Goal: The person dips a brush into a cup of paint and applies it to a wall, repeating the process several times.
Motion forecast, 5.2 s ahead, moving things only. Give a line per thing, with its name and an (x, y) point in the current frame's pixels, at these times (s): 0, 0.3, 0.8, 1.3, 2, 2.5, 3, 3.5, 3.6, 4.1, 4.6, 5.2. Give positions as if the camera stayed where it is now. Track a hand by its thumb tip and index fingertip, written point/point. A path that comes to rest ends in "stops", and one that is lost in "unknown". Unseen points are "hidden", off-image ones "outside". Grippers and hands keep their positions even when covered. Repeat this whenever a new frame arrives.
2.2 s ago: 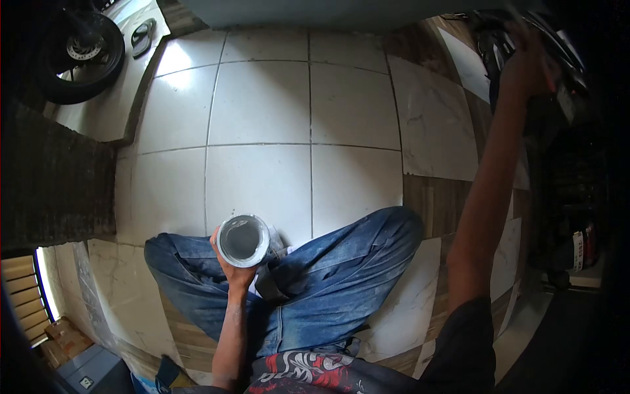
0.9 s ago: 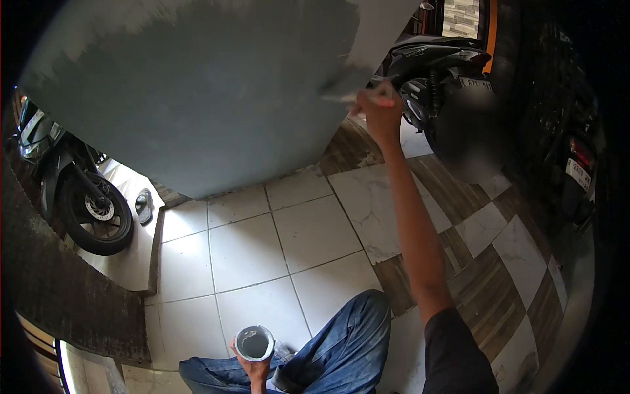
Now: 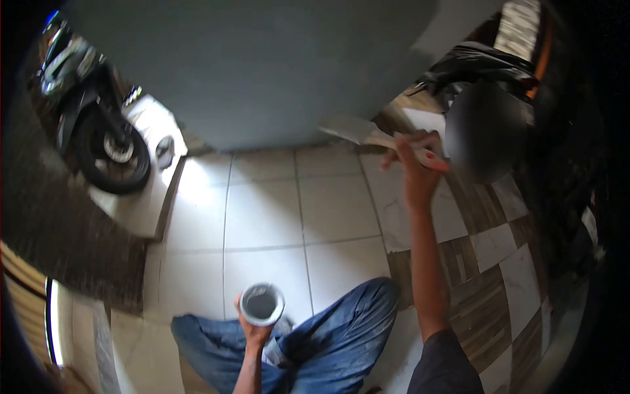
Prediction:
plastic cup of gray paint: (262, 304) (263, 295) (267, 306) (274, 314) (282, 301) (268, 297) (263, 299) (266, 302) stops
flat paintbrush: (379, 139) (310, 273) (294, 296) (302, 302) (302, 303) (399, 110) (393, 98) (423, 39) (440, 34) (379, 111) (429, 34) (425, 63)
left hand: (279, 309)/(252, 291) (282, 301)/(248, 279) (283, 313)/(252, 291) (286, 317)/(265, 296) (293, 313)/(274, 287) (281, 307)/(257, 285) (277, 309)/(252, 286) (280, 312)/(254, 289) (280, 311)/(255, 289) (282, 313)/(256, 291) (284, 312)/(259, 290) (281, 311)/(261, 293)
right hand: (400, 138)/(409, 141) (351, 261)/(352, 265) (321, 289)/(312, 286) (337, 298)/(325, 292) (327, 301)/(328, 294) (411, 124)/(401, 142) (394, 101)/(392, 118) (428, 61)/(415, 81) (436, 59)/(423, 80) (382, 107)/(376, 122) (433, 50)/(415, 66) (433, 76)/(428, 95)

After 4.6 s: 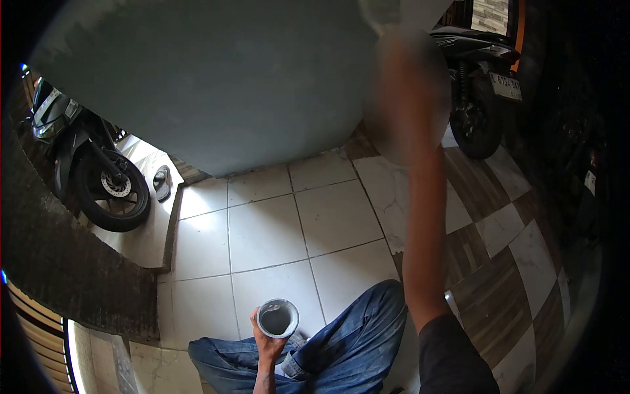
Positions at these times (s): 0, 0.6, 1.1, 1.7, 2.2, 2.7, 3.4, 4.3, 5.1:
plastic cup of gray paint: (278, 318) (279, 320) (283, 318) (286, 320) (282, 323) (278, 324) (281, 327) (280, 332) (277, 336)
flat paintbrush: (386, 30) (395, 60) (391, 81) hidden hidden (398, 95) hidden hidden hidden
left hand: (292, 327)/(265, 308) (291, 325)/(269, 311) (297, 325)/(277, 309) (300, 327)/(281, 311) (296, 329)/(275, 313) (292, 330)/(266, 313) (294, 333)/(273, 318) (296, 336)/(268, 321) (294, 339)/(263, 323)
right hand: (392, 46)/(379, 67) (405, 71)/(403, 92) (394, 92)/(389, 105) (447, 57)/(443, 72) (411, 61)/(430, 47) (405, 121)/(413, 103) (486, 55)/(495, 57) (434, 82)/(442, 82) (435, 85)/(436, 79)

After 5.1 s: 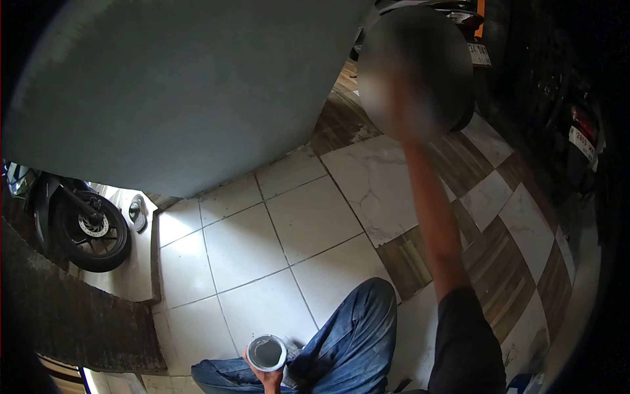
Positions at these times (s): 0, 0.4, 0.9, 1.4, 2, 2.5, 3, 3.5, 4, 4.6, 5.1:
plastic cup of gray paint: (267, 354) (268, 350) (273, 345) (271, 346) (273, 347) (275, 348) (276, 352) (273, 355) (248, 358) (259, 353) (266, 334)
flat paintbrush: hidden hidden (371, 44) (416, 25) (403, 31) (403, 20) (335, 86) (302, 226) (271, 350) (266, 356) (333, 148)
right hand: (387, 64)/(388, 58) (375, 79)/(378, 71) (378, 69)/(380, 61) (407, 35)/(406, 37) (393, 50)/(402, 43) (391, 38)/(394, 35) (339, 84)/(339, 101) outside/(366, 20) (290, 348)/(274, 337) (270, 357)/(282, 354) (343, 151)/(342, 168)

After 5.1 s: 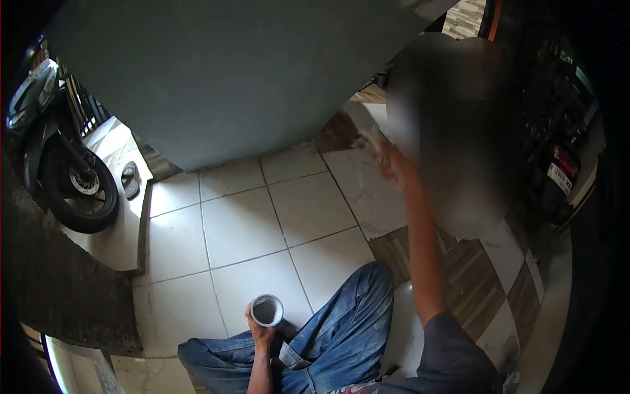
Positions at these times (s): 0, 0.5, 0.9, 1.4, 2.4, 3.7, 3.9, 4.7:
flat paintbrush: (372, 135) (385, 66) (407, 47) (375, 104) (308, 184) (289, 297) stops
right hand: (380, 138)/(375, 152) (388, 64)/(385, 71) (409, 58)/(399, 67) (376, 99)/(372, 109) (318, 195)/(321, 206) (301, 295)/(297, 289) (299, 299)/(293, 295) (300, 299)/(295, 296)

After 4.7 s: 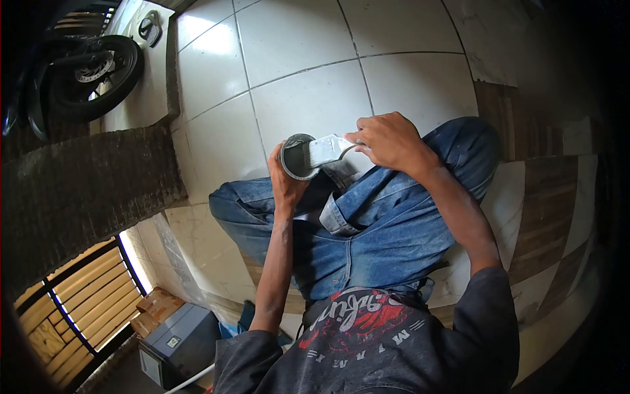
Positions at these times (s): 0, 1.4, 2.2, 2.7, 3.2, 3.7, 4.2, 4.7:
plastic cup of gray paint: (299, 158) (257, 163) (256, 166) (259, 166) (259, 167) (258, 169) stops
flat paintbrush: (341, 146) (301, 106) hidden hidden hidden hidden hidden hidden
left hand: (316, 166)/(286, 143) (270, 157)/(241, 158) (272, 161)/(236, 163) (276, 163)/(238, 166) (276, 166)/(238, 166) (276, 167)/(238, 167) stops
right hand: (360, 145)/(353, 138) (318, 113)/(327, 128) unknown

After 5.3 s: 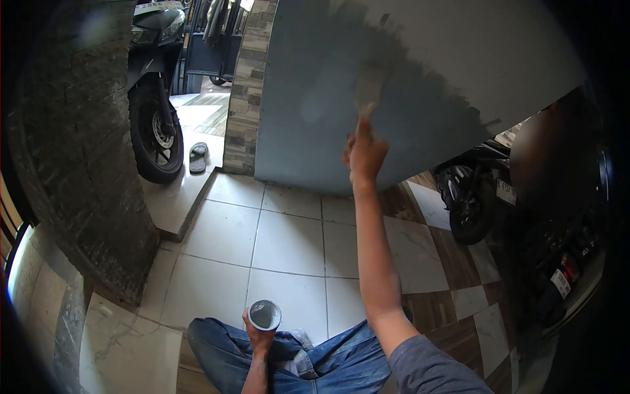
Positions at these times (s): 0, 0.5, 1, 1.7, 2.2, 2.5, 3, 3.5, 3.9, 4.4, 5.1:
plastic cup of gray paint: (264, 315) (264, 316) (267, 316) (286, 321) (292, 325) (285, 319) (275, 319) stops
flat paintbrush: (367, 106) (384, 126) (413, 126) (305, 313) (304, 326) (305, 320) (388, 206) (447, 133) (476, 130) (426, 162) (477, 123)
left hand: (277, 317)/(251, 306) (277, 318)/(251, 308) (278, 318)/(255, 306) (294, 326)/(280, 308) (298, 330)/(285, 312) (292, 322)/(276, 308) (282, 323)/(266, 309) (285, 323)/(272, 310) (285, 323)/(272, 310) (286, 324)/(276, 312) (288, 323)/(279, 312)
right hand: (366, 116)/(355, 137) (387, 131)/(378, 145) (414, 138)/(402, 146) (321, 314)/(313, 307) (310, 327)/(320, 331) (315, 317)/(318, 329) (394, 207)/(385, 221) (455, 137)/(445, 144) (481, 136)/(467, 142) (431, 166)/(421, 178) (480, 131)/(465, 136)

